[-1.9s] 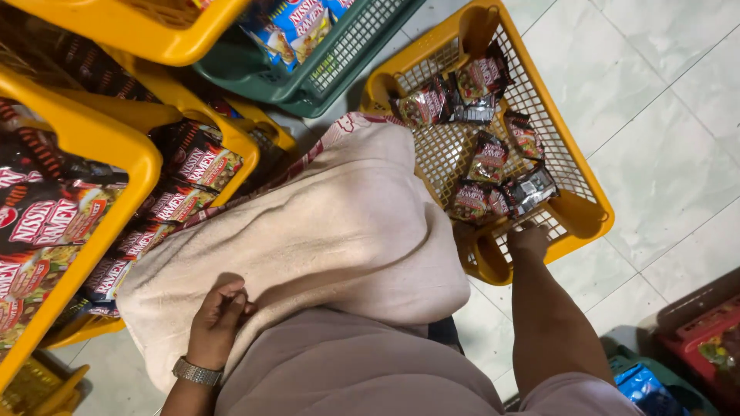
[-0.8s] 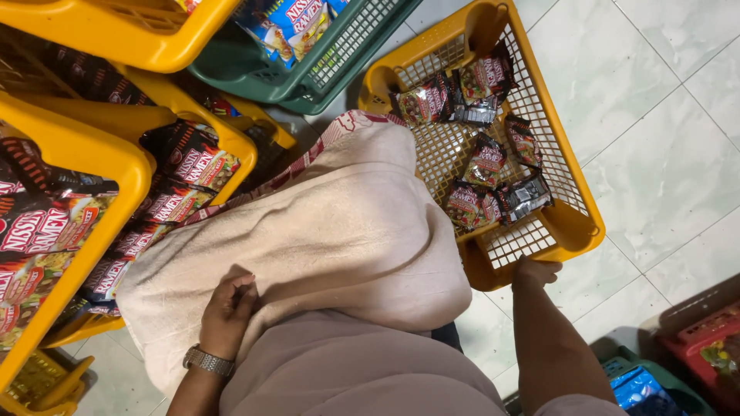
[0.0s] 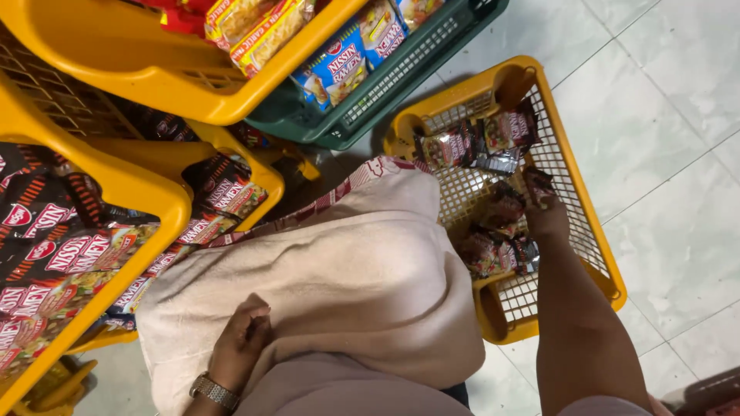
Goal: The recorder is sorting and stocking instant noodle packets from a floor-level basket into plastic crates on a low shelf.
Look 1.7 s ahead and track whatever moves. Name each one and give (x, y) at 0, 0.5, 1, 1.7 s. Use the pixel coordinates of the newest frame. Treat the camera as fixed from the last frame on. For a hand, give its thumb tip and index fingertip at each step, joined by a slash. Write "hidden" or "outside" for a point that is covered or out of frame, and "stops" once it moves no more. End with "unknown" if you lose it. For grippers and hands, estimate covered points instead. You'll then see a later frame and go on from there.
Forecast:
black Nissin Ramen packet: (538, 185) (543, 196) (519, 201) (508, 199)
right hand: (529, 207)/(543, 200) (542, 201)/(553, 200) (503, 215)/(535, 205) (509, 196)/(530, 204)

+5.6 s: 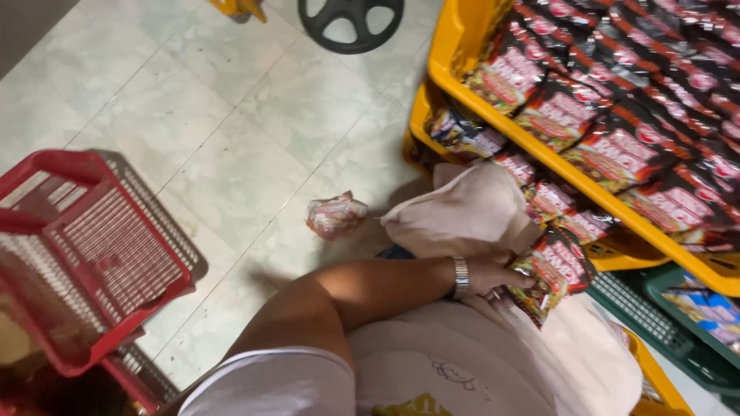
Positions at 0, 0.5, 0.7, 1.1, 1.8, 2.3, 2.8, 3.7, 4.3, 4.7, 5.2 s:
black Nissin Ramen packet: (550, 273) (558, 268) (569, 270) (574, 271) (623, 313) (601, 326) (601, 300) outside outside outside outside
left hand: (531, 282)/(529, 277) (526, 276)/(526, 266) (529, 278)/(532, 265) (530, 280)/(534, 264) (544, 314)/(552, 298) (552, 323)/(558, 302) (551, 301)/(558, 287) (528, 297)/(532, 294) (534, 280)/(537, 278) stops

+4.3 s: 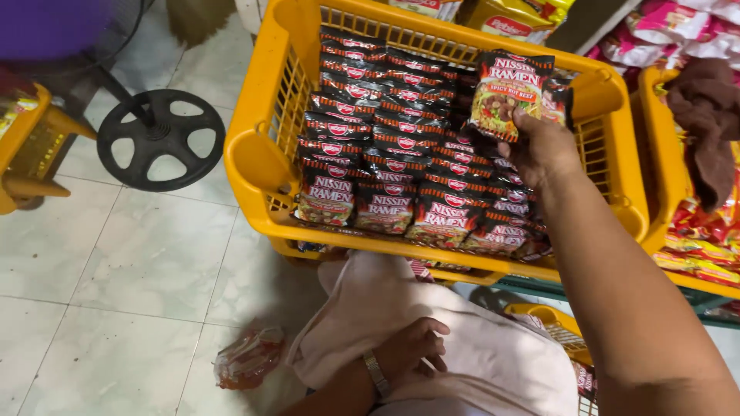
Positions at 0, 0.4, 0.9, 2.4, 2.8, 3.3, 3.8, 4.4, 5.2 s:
black Nissin Ramen packet: (509, 95) (491, 92) (495, 96) hidden hidden hidden hidden (473, 92) (473, 92)
black Nissin Ramen packet: (581, 376) (581, 376) (581, 376) (581, 376) (581, 376) (556, 374) (618, 389) (640, 392) outside
left hand: (441, 344)/(444, 335) (439, 339)/(445, 334) (439, 341)/(445, 334) (401, 326)/(405, 318) (388, 322)/(388, 317) (365, 331)/(363, 325) (393, 341)/(391, 333) (504, 373)/(508, 346) (485, 415)/(482, 374)
right hand: (520, 112)/(513, 108) (501, 106)/(513, 97) (472, 120)/(496, 92) outside (555, 403)/(549, 401) (546, 393)/(542, 392) outside (664, 409)/(655, 399) outside/(584, 388)

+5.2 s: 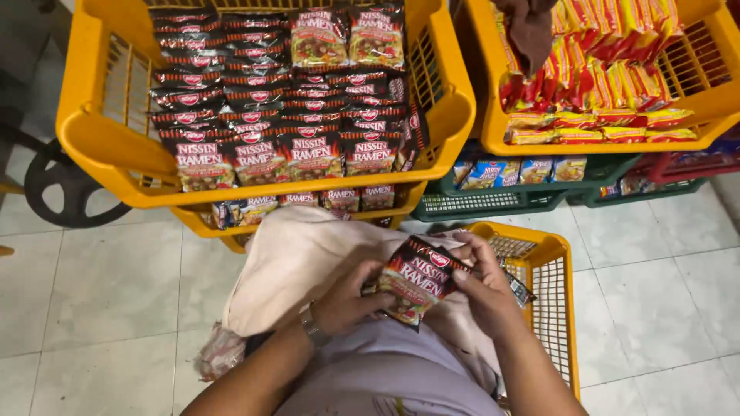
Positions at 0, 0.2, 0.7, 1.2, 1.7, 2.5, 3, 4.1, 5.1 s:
black Nissin Ramen packet: (416, 281) (404, 284) (379, 257) (377, 254) (431, 212) (381, 96) (375, 97) (382, 100) (400, 106)
left hand: (392, 299)/(390, 272) (384, 302)/(387, 277) (368, 280)/(372, 260) (367, 279)/(371, 257) (357, 283)/(363, 269) (352, 283)/(356, 273) (348, 276)/(356, 270) (351, 276)/(357, 267) (362, 270)/(367, 265)
right hand: (459, 269)/(454, 247) (447, 261)/(444, 263) (391, 289)/(385, 271) (404, 280)/(395, 265) (441, 238)/(448, 222) (404, 123)/(407, 110) (402, 126)/(406, 122) (352, 160)/(360, 122) (416, 169)/(418, 155)

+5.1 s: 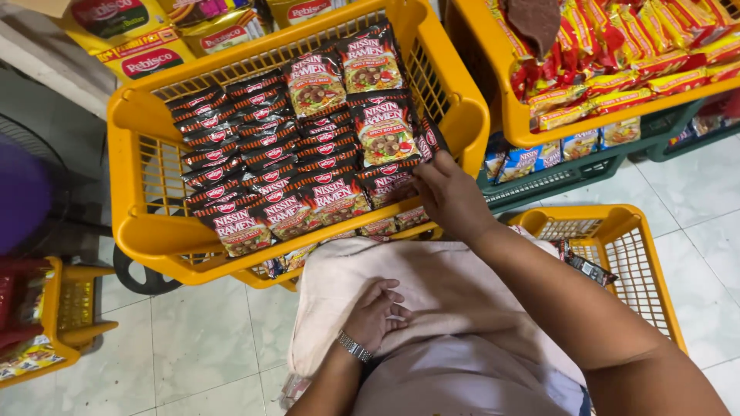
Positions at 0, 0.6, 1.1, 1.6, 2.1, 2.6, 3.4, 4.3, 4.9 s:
yellow plastic basket: (607, 277) (607, 277) (607, 277) (607, 277) (574, 313) (552, 303) (501, 307) stops
black Nissin Ramen packet: (384, 128) (376, 127) (374, 122) (362, 132) stops
black Nissin Ramen packet: hidden hidden hidden hidden (530, 346) (530, 346) (513, 333) (590, 269) (448, 276)
left hand: (390, 293)/(395, 286) (382, 298)/(389, 289) (378, 293)/(386, 283) (370, 298)/(376, 287) (374, 301)/(378, 294) (377, 311)/(379, 301) (382, 314)/(384, 303) (420, 299)/(424, 286) (441, 291)/(440, 260)
right hand: (416, 186)/(415, 171) (390, 131)/(391, 109) (370, 164)/(363, 137) (583, 222)/(605, 208) (645, 358)/(659, 360) (536, 376)/(538, 377) (495, 338)/(508, 336) (587, 284)/(587, 272) (466, 296)/(451, 270)

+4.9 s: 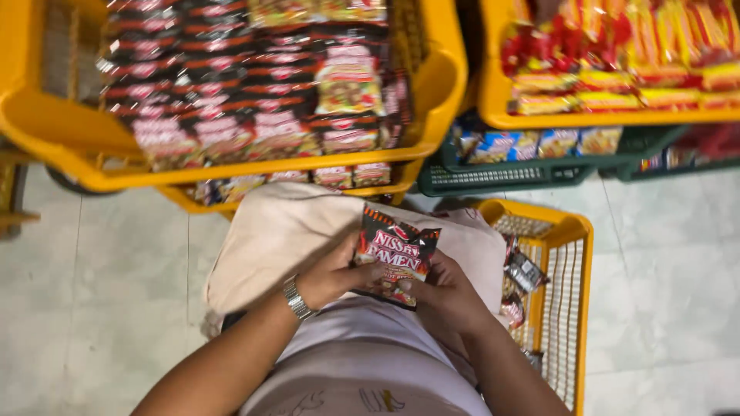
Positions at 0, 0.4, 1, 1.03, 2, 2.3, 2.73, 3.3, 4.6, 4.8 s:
black Nissin Ramen packet: (394, 255) (355, 260) (365, 231) (362, 227) (341, 270) (337, 272) (365, 252) (372, 251) (240, 2) outside
left hand: (383, 268)/(391, 237) (345, 273)/(357, 235) (344, 254)/(349, 219) (341, 252)/(347, 219) (318, 240)/(326, 239) (314, 239)/(316, 233) (323, 252)/(323, 222) (353, 279)/(353, 245) (234, 26)/(223, 19) (244, 18)/(228, 9)
right hand: (407, 279)/(400, 249) (390, 244)/(380, 227) (401, 210)/(395, 210) (399, 214)/(392, 212) (371, 238)/(361, 235) (362, 238)/(349, 234) (398, 221)/(382, 218) (411, 218)/(394, 217) (461, 222)/(472, 215) (462, 225)/(473, 219)

